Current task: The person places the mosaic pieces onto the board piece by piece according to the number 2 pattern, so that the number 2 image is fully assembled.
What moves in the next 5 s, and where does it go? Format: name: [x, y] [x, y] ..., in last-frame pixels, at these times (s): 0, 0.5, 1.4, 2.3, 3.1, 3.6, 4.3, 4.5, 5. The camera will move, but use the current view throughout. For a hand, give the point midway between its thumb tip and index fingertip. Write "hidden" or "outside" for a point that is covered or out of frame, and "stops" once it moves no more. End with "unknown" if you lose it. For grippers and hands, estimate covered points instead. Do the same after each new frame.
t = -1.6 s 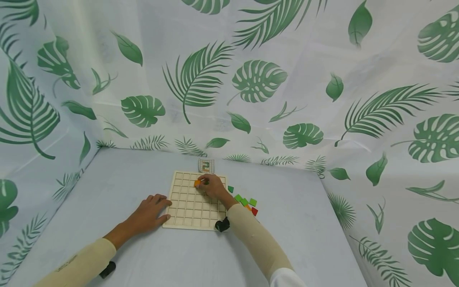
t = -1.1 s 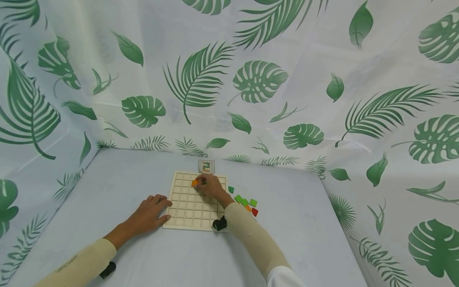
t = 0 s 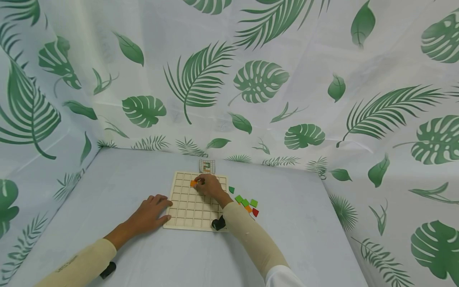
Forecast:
right hand: [202, 183] [202, 183] [205, 184] [241, 189] [259, 198] stops

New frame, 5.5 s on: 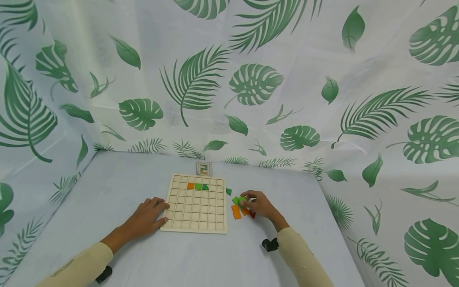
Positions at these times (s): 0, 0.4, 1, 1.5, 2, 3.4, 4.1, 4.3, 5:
light green square tile: [242, 199] [236, 199] [228, 196] [222, 195] [215, 194] [205, 193] stops
right hand: [247, 199] [243, 198] [235, 195] [230, 194] [223, 193] [214, 192] [213, 193] [213, 193] [225, 187]

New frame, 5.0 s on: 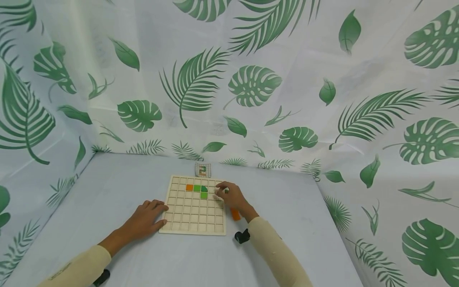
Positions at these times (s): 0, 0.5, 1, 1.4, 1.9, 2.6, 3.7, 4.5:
dark green quarter-circle tile: [227, 191] [227, 191] [227, 191] [227, 192] [228, 192] [227, 194] [220, 192] [211, 195]
right hand: [223, 189] [238, 187] [237, 192] [237, 193] [235, 193] [235, 194] [229, 192] [220, 194]

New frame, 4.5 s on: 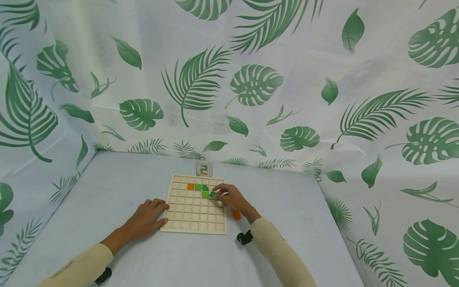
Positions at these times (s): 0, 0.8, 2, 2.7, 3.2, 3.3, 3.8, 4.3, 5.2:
dark green quarter-circle tile: [212, 195] [205, 199] stops
right hand: [221, 193] [214, 197] [213, 201] [213, 201] [212, 201] [212, 201] [223, 195] [242, 194] [242, 200]

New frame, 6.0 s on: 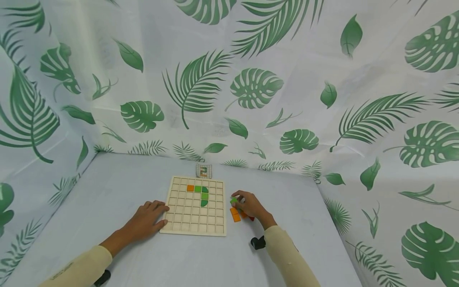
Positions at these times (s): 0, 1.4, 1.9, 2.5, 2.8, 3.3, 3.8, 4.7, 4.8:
light green square tile: [234, 200] [224, 200] [217, 202] [211, 200] [207, 199] [203, 201] [200, 202] stops
right hand: [239, 200] [231, 200] [224, 202] [219, 199] [215, 199] [210, 200] [207, 201] [203, 203] [203, 203]

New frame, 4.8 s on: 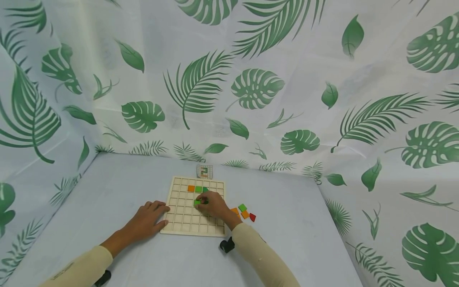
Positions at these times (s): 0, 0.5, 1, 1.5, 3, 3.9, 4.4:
red quarter-circle tile: [252, 217] [252, 217] [252, 217] [252, 217] [252, 216] [249, 210] [240, 211]
right hand: [203, 203] [203, 203] [204, 200] [221, 198] [256, 215] [250, 212] [244, 212]

